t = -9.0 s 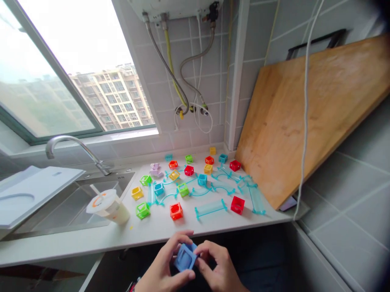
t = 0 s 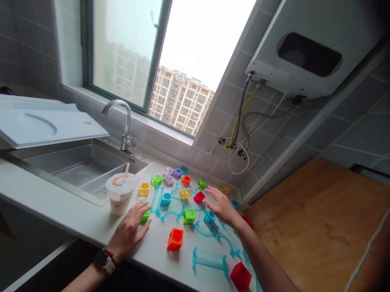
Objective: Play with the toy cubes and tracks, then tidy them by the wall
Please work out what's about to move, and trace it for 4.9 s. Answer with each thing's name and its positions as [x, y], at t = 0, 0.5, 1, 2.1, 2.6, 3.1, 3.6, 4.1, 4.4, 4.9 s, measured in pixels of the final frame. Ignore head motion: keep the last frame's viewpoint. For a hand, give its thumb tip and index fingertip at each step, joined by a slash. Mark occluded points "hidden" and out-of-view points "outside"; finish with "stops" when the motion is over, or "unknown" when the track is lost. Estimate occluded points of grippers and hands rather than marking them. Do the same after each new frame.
green toy cube: [145, 216] [142, 217] [143, 214] outside outside outside outside outside outside outside
green toy cube: [202, 184] [201, 184] [212, 179] outside outside outside outside outside outside outside
left hand: [149, 219]/[153, 208] [145, 223]/[148, 214] [140, 221]/[143, 212] outside outside outside outside outside outside outside
right hand: [206, 202]/[204, 191] [201, 186]/[202, 178] [211, 180]/[213, 175] outside outside outside outside outside outside outside

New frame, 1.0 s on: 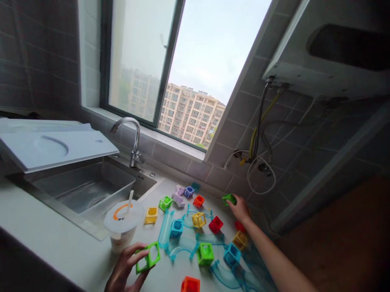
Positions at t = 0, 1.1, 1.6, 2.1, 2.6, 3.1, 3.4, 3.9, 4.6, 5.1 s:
green toy cube: [229, 200] outside outside outside outside hidden hidden hidden outside outside

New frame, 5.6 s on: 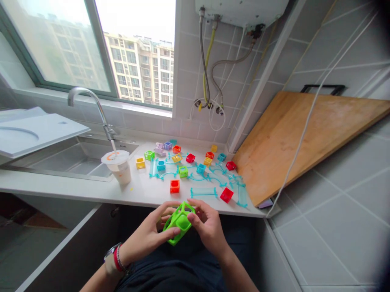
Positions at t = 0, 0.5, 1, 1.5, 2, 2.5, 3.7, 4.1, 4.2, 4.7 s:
green toy cube: [173, 231] [158, 215] [154, 214] [150, 215] [149, 215] [150, 207] [153, 209] stops
green toy cube: [183, 217] [159, 199] [155, 198] [151, 199] [150, 199] [149, 192] [152, 193] stops
green toy cube: [183, 172] [183, 172] [178, 172] [179, 172] [183, 163] [176, 190] [167, 211] stops
left hand: [179, 227]/[182, 205] [162, 206]/[163, 193] [157, 204]/[159, 193] [153, 204]/[154, 194] [151, 204]/[152, 194] [149, 196]/[151, 188] [151, 199]/[157, 189] stops
right hand: [191, 214]/[188, 201] [187, 170]/[186, 166] [178, 177]/[175, 172] [176, 174]/[177, 172] [182, 170]/[177, 160] [180, 203]/[178, 178] [171, 228]/[164, 200] stops

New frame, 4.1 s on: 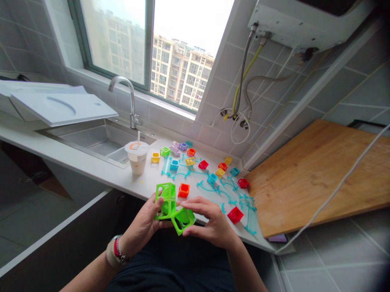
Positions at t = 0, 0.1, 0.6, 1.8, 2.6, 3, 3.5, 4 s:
green toy cube: [166, 193] [167, 193] [168, 194] [169, 197] [169, 199] [167, 199] [158, 222] [155, 230]
green toy cube: [183, 221] [183, 221] [184, 220] [183, 216] [182, 217] [182, 215] [183, 225] [183, 234]
left hand: [167, 198]/[171, 191] [167, 198]/[171, 191] [169, 199]/[173, 192] [170, 203]/[174, 195] [170, 204]/[170, 195] [168, 203]/[172, 193] [173, 238]/[176, 212] [171, 248]/[175, 221]
right hand: [183, 239]/[181, 207] [183, 240]/[181, 206] [184, 239]/[180, 207] [188, 222]/[183, 205] [188, 219]/[183, 207] [187, 218]/[187, 200] [187, 243]/[188, 213] [185, 257]/[189, 221]

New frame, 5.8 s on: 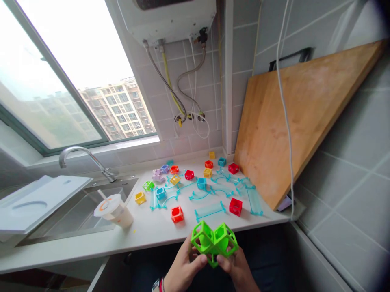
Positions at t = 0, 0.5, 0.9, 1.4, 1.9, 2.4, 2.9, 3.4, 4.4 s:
green toy cube: [213, 255] [211, 220] [210, 218] [208, 219] [213, 227] [213, 229] [214, 227] [210, 216] [183, 282]
green toy cube: [202, 238] [202, 209] [200, 209] [199, 211] [201, 232] [202, 236] [203, 233] [198, 217] outside
green toy cube: [225, 240] [220, 209] [218, 207] [216, 208] [208, 212] [207, 214] [209, 213] [208, 202] [173, 256]
green toy cube: [148, 186] [148, 186] [150, 184] [149, 176] [180, 214] [194, 221] [196, 218] [196, 203] [158, 261]
left hand: [204, 257]/[205, 230] [161, 185]/[159, 181] [154, 185]/[148, 179] [153, 176]/[146, 171] [180, 212]/[180, 209] [197, 217]/[195, 215] [208, 224]/[196, 203] [200, 211]/[192, 193] [148, 286]/[149, 249]
right hand: [218, 260]/[212, 241] [214, 221]/[210, 210] [214, 220]/[208, 207] [212, 220]/[207, 208] [212, 218]/[209, 222] [212, 219]/[210, 222] [213, 218]/[209, 220] [224, 205]/[212, 202] [207, 229]/[206, 222]

